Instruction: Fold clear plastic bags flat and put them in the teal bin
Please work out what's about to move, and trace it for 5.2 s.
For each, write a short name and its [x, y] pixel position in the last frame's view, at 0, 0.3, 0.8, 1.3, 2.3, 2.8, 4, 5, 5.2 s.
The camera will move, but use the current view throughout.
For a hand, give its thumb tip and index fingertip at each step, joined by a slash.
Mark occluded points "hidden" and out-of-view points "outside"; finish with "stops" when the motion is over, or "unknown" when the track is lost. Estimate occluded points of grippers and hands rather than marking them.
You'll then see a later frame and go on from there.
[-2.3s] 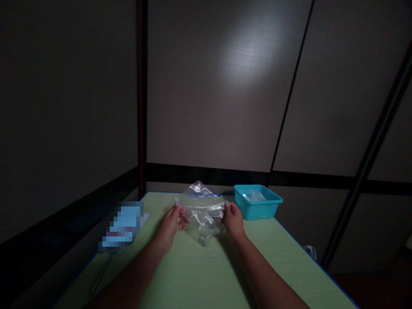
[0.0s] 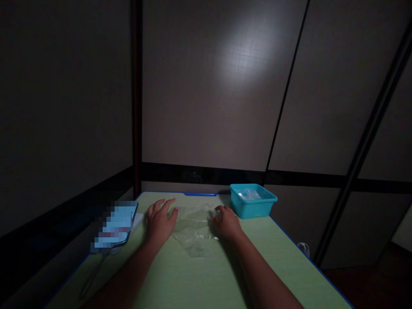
clear plastic bag: [195, 228] [199, 228] [194, 226] [193, 228] [200, 242] [195, 236] [199, 230] [197, 225] [195, 223]
left hand: [175, 208]/[175, 200] [184, 222]/[187, 211] [186, 230]/[184, 217] [186, 225]/[182, 211] [196, 240]/[196, 223] [190, 227]/[187, 213] [192, 236]/[188, 219] [191, 236]/[184, 219] unknown
right hand: [215, 217]/[217, 210] [219, 217]/[219, 209] [201, 230]/[199, 219] [202, 227]/[203, 214] [203, 220]/[200, 214] [199, 225]/[198, 211] [207, 234]/[208, 216] [217, 244]/[217, 239] [213, 238]/[210, 234]

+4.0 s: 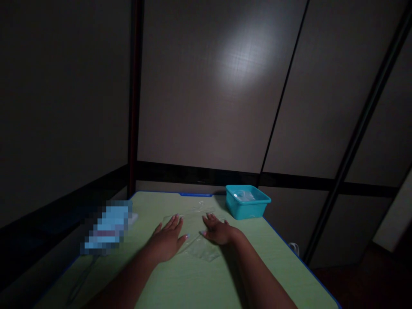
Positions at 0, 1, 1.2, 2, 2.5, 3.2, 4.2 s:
clear plastic bag: [194, 231] [193, 225] stops
right hand: [202, 234]/[203, 217] [212, 245]/[212, 240] [208, 239]/[205, 234] [200, 230]/[206, 246] [206, 224]/[216, 244] [202, 246]/[207, 246] [212, 205]/[205, 212]

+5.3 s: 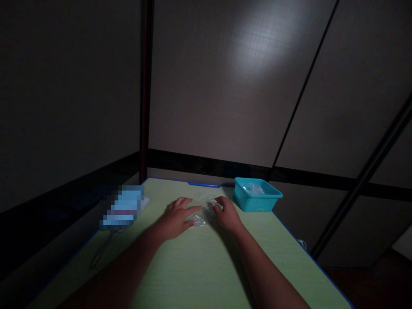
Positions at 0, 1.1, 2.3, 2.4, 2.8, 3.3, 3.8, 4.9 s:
clear plastic bag: [201, 212] [200, 212] [204, 225] [206, 226] [210, 236] [208, 235] [206, 233] [203, 232]
left hand: [193, 223]/[200, 207] [195, 226]/[202, 215] [202, 242]/[208, 222] [202, 245]/[207, 223] [201, 253]/[210, 230] [204, 241]/[210, 225] unknown
right hand: [213, 205]/[215, 200] [207, 211]/[215, 197] [210, 217]/[210, 204] [212, 217]/[212, 206] [219, 207]/[223, 205] [219, 204]/[221, 206] [214, 210]/[218, 212] [210, 221]/[206, 205]

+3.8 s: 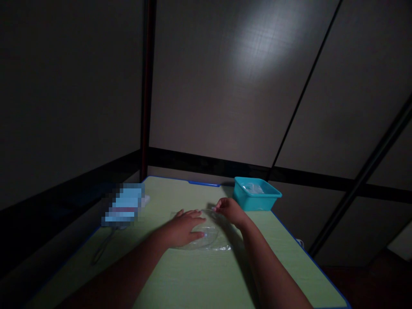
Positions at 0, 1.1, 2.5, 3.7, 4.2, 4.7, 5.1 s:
clear plastic bag: [206, 231] [203, 230] [192, 225] [194, 218] [194, 216] [200, 210] [201, 214]
right hand: [214, 209]/[218, 211] [210, 220]/[206, 203] [214, 271]/[203, 262] [210, 246]/[207, 237] [203, 240]/[201, 230] [207, 219]/[210, 224] [212, 218]/[214, 217]

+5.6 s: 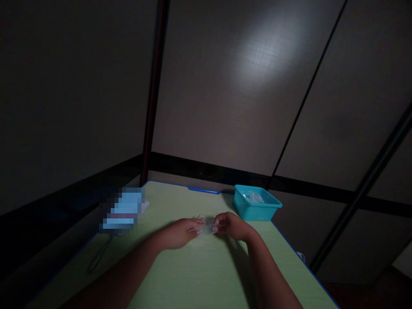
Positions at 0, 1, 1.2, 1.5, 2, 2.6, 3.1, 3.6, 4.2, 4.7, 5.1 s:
clear plastic bag: [206, 227] [195, 234] [196, 230] [196, 231] [203, 234] [202, 234] [202, 229] [205, 228] [207, 229] [203, 227] [204, 229]
left hand: [201, 232]/[207, 228] [186, 211]/[178, 222] [187, 218]/[179, 225] [181, 215]/[175, 219] [212, 244]/[211, 218] [211, 243]/[205, 221] unknown
right hand: [216, 231]/[215, 231] [207, 224]/[206, 226] [210, 223]/[208, 225] [211, 223]/[209, 225] [208, 220]/[209, 224] [209, 221]/[209, 224] [211, 221]/[210, 224] [224, 218]/[223, 220] [233, 218]/[234, 220] [200, 220]/[197, 208] [208, 220]/[211, 209]

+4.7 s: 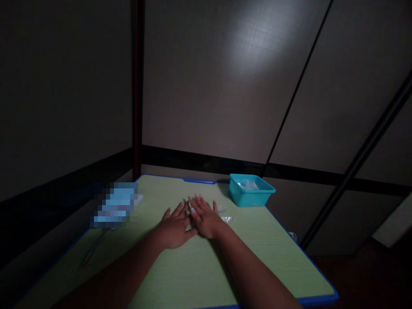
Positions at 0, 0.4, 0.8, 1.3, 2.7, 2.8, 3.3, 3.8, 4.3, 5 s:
left hand: [198, 230]/[196, 212] [199, 228]/[196, 210] [193, 222]/[193, 207] [193, 223]/[192, 208] [194, 222]/[194, 207] [199, 222]/[199, 205] [208, 232]/[201, 211] [203, 227]/[192, 210] [195, 219]/[186, 203] [196, 219]/[200, 214]
right hand: [194, 210]/[191, 198] [203, 209]/[206, 199] [213, 207]/[219, 198] [204, 206]/[206, 193] [199, 211]/[197, 199] stops

